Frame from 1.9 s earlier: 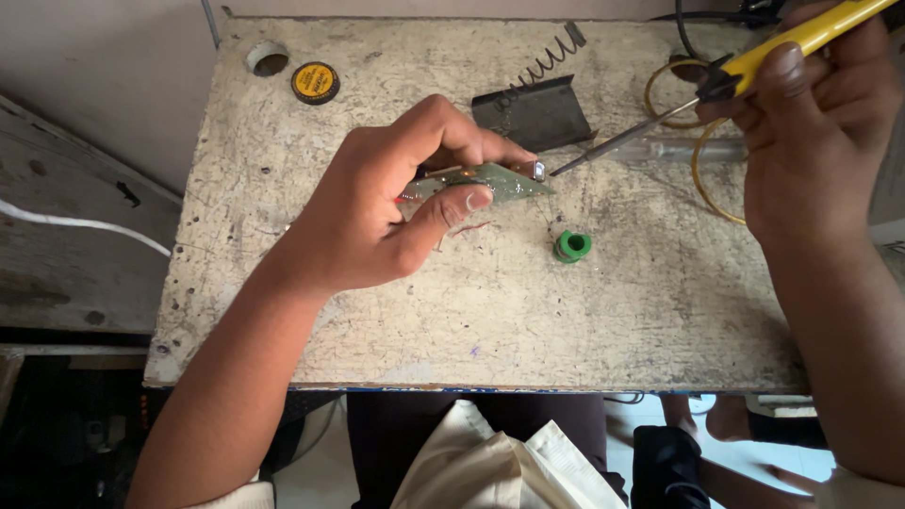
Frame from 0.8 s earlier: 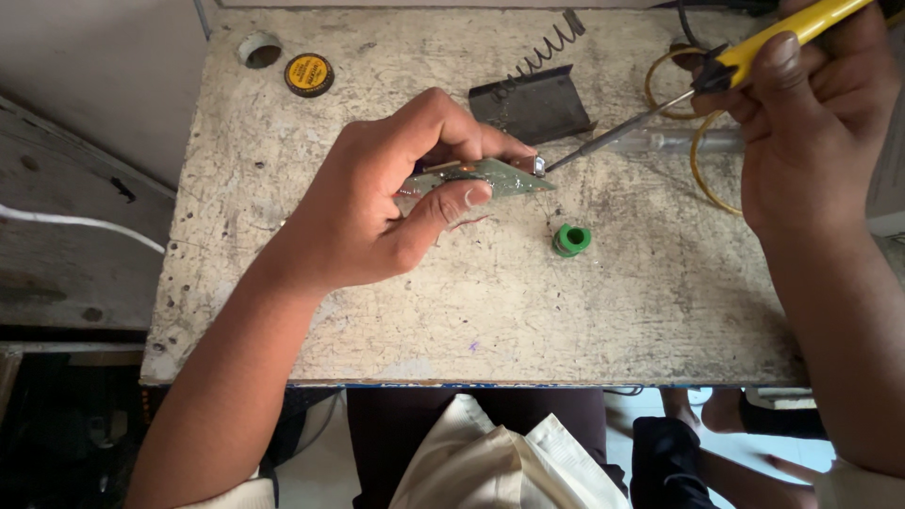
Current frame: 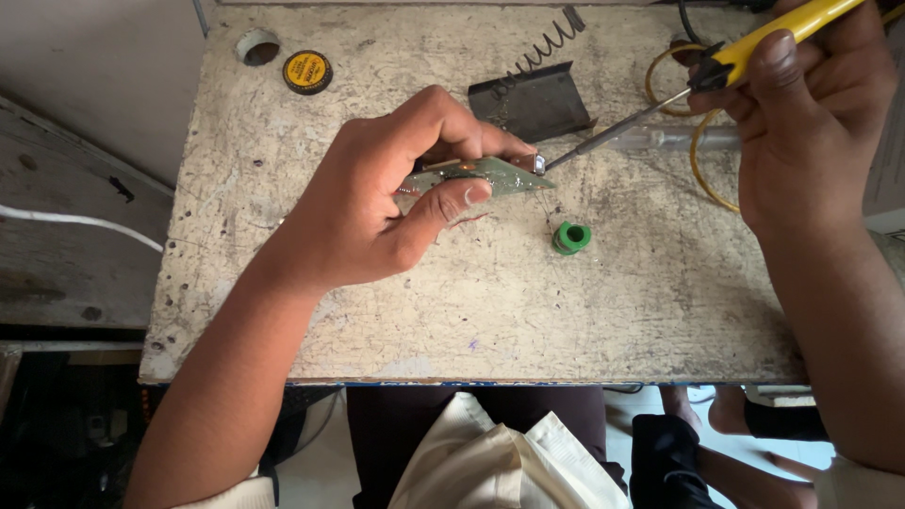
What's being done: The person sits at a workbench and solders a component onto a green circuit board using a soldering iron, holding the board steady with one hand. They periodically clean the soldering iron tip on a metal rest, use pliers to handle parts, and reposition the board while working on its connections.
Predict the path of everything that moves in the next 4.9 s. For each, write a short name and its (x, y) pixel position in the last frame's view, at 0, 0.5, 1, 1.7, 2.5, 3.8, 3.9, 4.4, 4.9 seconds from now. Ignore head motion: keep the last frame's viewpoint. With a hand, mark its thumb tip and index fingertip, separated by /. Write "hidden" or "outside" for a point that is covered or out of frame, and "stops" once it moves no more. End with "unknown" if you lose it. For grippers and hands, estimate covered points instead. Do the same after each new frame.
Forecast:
green circuit board: (477, 173) (477, 173) (473, 166) (439, 117) (434, 120) (446, 252) (449, 255) (458, 253) (456, 248)
yellow soldering iron: (724, 69) (724, 67) (722, 77) (751, 72) (820, 108) (756, 59) (755, 60) (758, 41) (734, 45)
left hand: (494, 190)/(459, 177) (497, 188)/(468, 175) (484, 178)/(456, 160) (452, 122)/(435, 94) (445, 121)/(431, 91) (465, 256)/(469, 221) (468, 258)/(471, 223) (483, 263)/(480, 221) (402, 179)/(404, 161)
right hand: (776, 52)/(771, 26) (776, 52)/(771, 29) (775, 66)/(790, 27) (848, 56)/(820, 76) outside/(865, 100) (851, 48)/(802, 61) (843, 46)/(798, 57) (832, 40)/(796, 39) (790, 40)/(788, 17)

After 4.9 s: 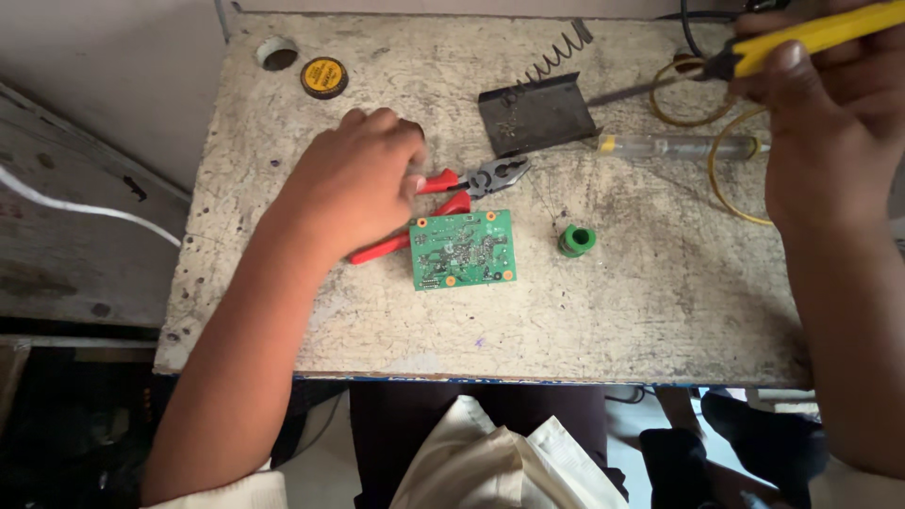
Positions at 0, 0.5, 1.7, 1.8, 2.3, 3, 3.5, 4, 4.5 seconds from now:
yellow soldering iron: (735, 59) (721, 70) (677, 101) (674, 100) (653, 111) (650, 120) (656, 119) (665, 127) (678, 123)
red-handled pliers: (447, 192) (449, 189) (443, 164) (443, 161) (453, 174) stops
left hand: (413, 183)/(415, 165) (414, 205)/(419, 154) (388, 162)/(423, 119) (385, 161)/(425, 118) (398, 160)/(438, 130) (392, 193)/(422, 126) (391, 185)/(419, 129) stops
right hand: (789, 55)/(788, 33) (766, 72)/(808, 37) (696, 100)/(740, 60) (694, 101)/(738, 61) (675, 113)/(713, 74) (683, 111)/(708, 70) (686, 112)/(711, 74) (698, 120)/(723, 79) (715, 113)/(740, 77)

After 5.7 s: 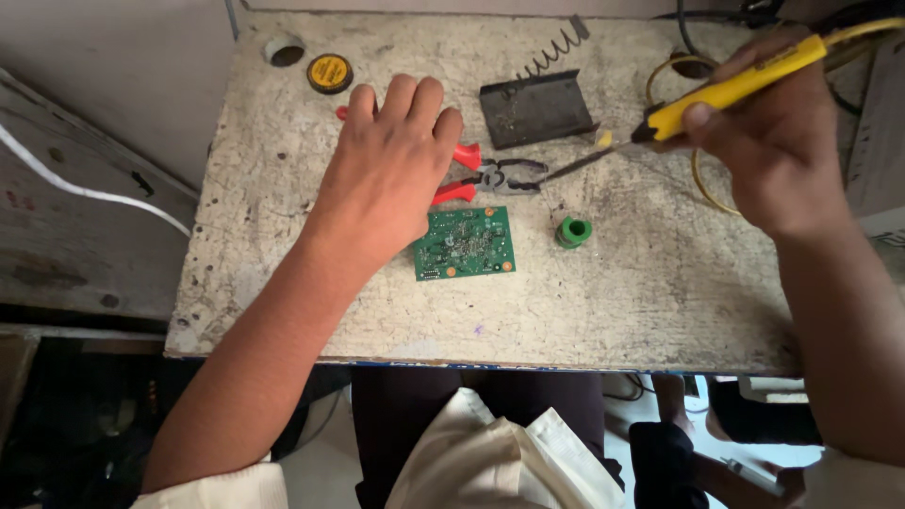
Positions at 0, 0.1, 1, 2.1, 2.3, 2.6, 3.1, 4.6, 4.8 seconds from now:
left hand: (401, 167)/(428, 129) (399, 171)/(427, 132) (403, 165)/(431, 127) (398, 175)/(425, 131) (398, 175)/(425, 128) (398, 175)/(425, 124) (406, 175)/(434, 127) (397, 142)/(419, 124) (397, 144)/(416, 122)
right hand: (698, 108)/(727, 69) (700, 108)/(726, 69) (700, 110)/(726, 70) (705, 113)/(733, 83) (689, 105)/(724, 79) (702, 110)/(734, 77) (707, 119)/(730, 81) (685, 126)/(725, 91) (685, 130)/(719, 94)

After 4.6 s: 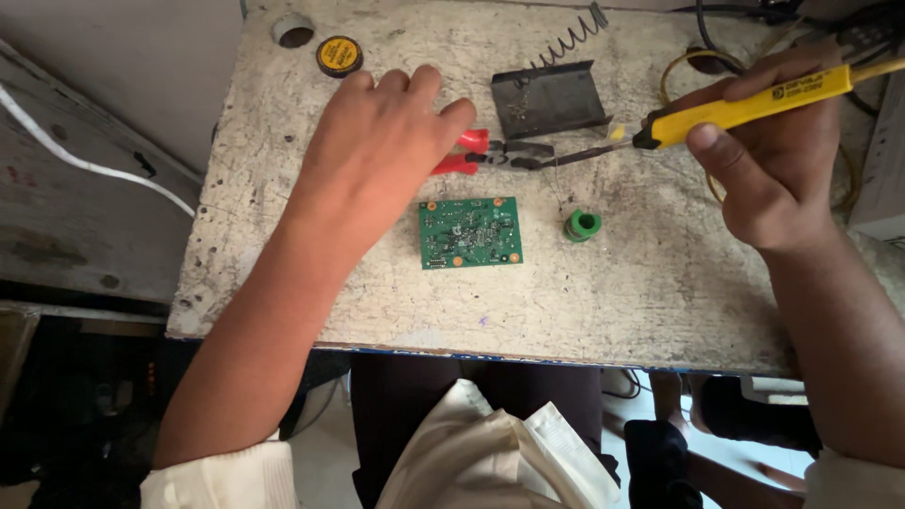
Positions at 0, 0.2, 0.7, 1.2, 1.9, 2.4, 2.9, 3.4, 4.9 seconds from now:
yellow soldering iron: (674, 127) (671, 130) (662, 128) (684, 134) (667, 136) (677, 128) (689, 136) (702, 133) (663, 144)
left hand: (405, 129)/(429, 110) (405, 130)/(426, 108) (405, 132)/(431, 103) (414, 133)/(443, 110) stops
right hand: (701, 121)/(744, 85) (700, 125)/(737, 89) (696, 125)/(728, 82) (715, 123)/(752, 85) (693, 133)/(734, 101) (707, 121)/(746, 89) (721, 130)/(759, 93) (739, 127)/(769, 84) (690, 144)/(726, 101)

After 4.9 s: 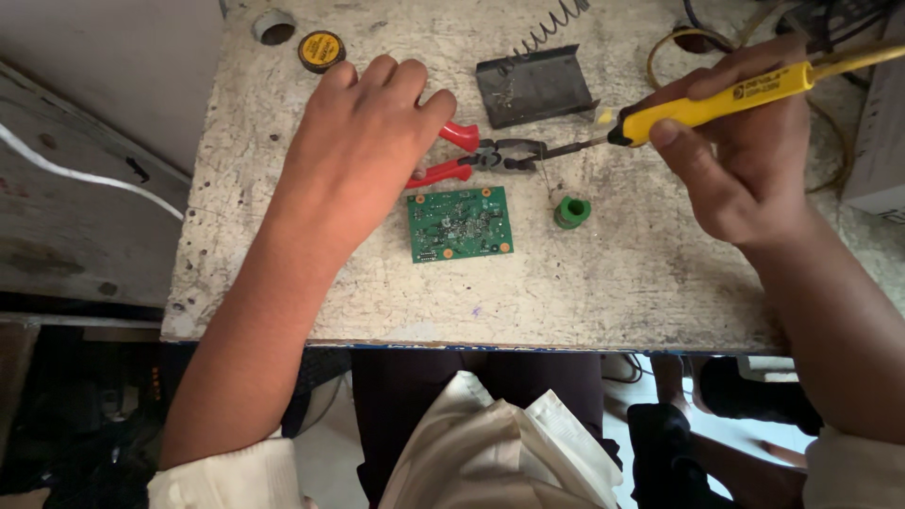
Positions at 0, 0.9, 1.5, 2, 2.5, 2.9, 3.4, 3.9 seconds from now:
yellow soldering iron: (649, 124) (679, 97) (690, 72) (674, 73) (666, 77) (659, 79) (662, 80) (654, 79)
left hand: (399, 127)/(429, 97) (404, 158)/(424, 94) (403, 168)/(408, 92) (399, 162)/(409, 88) (401, 160)/(405, 88) stops
right hand: (676, 123)/(710, 77) (717, 88)/(743, 47) (731, 61)/(755, 27) (708, 65)/(725, 39) (698, 70)/(711, 40) (692, 62)/(699, 39) (692, 61)/(696, 56) (685, 59)/(694, 40)

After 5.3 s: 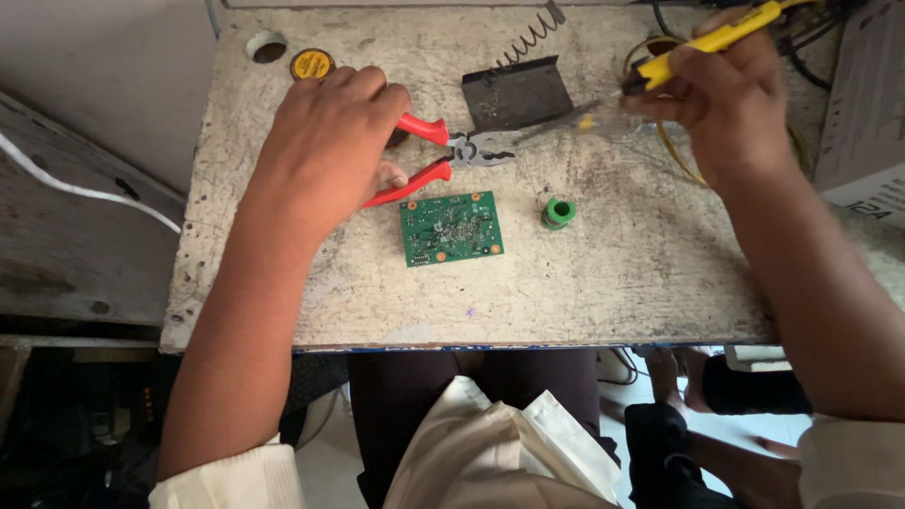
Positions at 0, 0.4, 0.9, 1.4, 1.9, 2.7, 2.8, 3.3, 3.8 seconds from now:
yellow soldering iron: (655, 72) (664, 80) (694, 53) (690, 47) (702, 54) (727, 60) (730, 49) (737, 69) (676, 92)
left hand: (393, 174)/(395, 104) (403, 176)/(411, 105) (415, 179)/(396, 110) (410, 167)/(395, 116) (480, 131)/(470, 99) (450, 102)/(444, 91) (447, 100)/(447, 89) (436, 104)/(441, 92) (487, 152)/(537, 146)
right hand: (680, 53)/(679, 52) (692, 56)/(692, 37) (751, 18)/(729, 37) (761, 18)/(741, 36) (751, 32)/(748, 34) (813, 14)/(807, 11) (802, 21)/(807, 2) (792, 41)/(773, 43) (705, 48)/(694, 44)

